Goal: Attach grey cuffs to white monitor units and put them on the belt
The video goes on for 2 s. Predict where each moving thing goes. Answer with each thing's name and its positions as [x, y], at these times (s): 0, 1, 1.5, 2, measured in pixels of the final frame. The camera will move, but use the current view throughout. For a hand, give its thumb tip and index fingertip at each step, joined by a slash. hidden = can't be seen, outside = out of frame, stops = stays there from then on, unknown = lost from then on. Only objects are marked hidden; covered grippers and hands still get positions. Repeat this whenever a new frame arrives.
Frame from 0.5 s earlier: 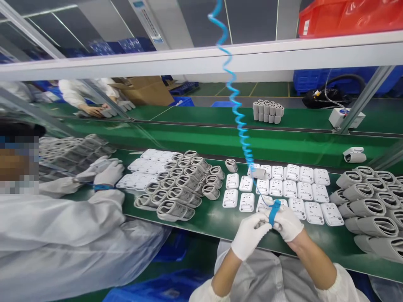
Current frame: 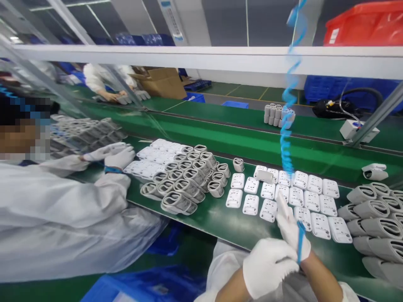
left hand: [301, 267]/[300, 270] [238, 204]/[232, 190] [233, 206]/[228, 191] [234, 196]/[231, 189]

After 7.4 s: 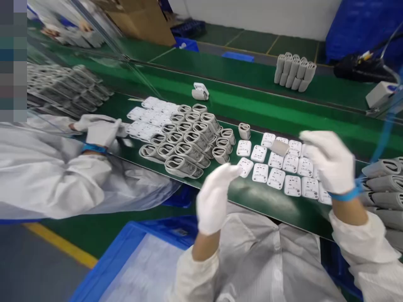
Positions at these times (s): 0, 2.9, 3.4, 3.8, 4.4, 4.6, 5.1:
white monitor unit: [244, 148] [239, 148] [267, 139] [268, 140] [271, 140] [272, 141] [278, 142]

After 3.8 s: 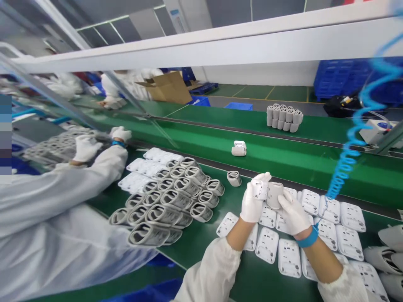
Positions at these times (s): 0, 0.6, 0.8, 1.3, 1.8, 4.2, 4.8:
rolled grey cuff: [275, 195] [278, 195] [277, 197] [281, 191] [283, 193] [284, 201] [290, 195]
white monitor unit: [261, 190] [260, 192] [261, 194] [270, 193] [274, 193] [282, 191] [282, 191]
left hand: [249, 181]/[264, 174] [253, 192]/[269, 178] [254, 195]/[271, 180] [266, 192]/[269, 175] [273, 189]/[275, 177] [284, 197]/[284, 188] [296, 215]/[279, 174]
right hand: [277, 194]/[273, 185] [276, 195]/[274, 186] [273, 198]/[272, 189] [276, 197]/[278, 185] [278, 200]/[279, 185] [285, 196]/[283, 188] [288, 190]/[285, 184]

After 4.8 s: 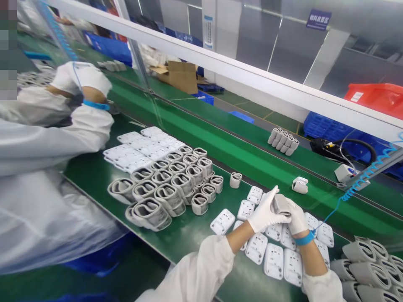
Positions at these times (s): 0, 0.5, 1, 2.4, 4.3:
rolled grey cuff: [282, 206] [278, 201] [277, 184] [375, 214] [375, 214]
white monitor unit: [277, 201] [272, 199] [281, 177] [373, 207] [373, 207]
white monitor unit: [222, 222] [222, 222] [222, 222] [221, 218] [242, 193]
rolled grey cuff: [236, 180] [236, 180] hidden [255, 194] [256, 198]
left hand: [290, 222]/[278, 187] [286, 218]/[277, 185] [249, 185]/[247, 172] [223, 219]/[221, 205] [245, 190]/[243, 188]
right hand: [284, 201]/[280, 197] [278, 205]/[275, 199] [281, 176]/[278, 176] [258, 198]/[260, 189] [260, 200]/[260, 191]

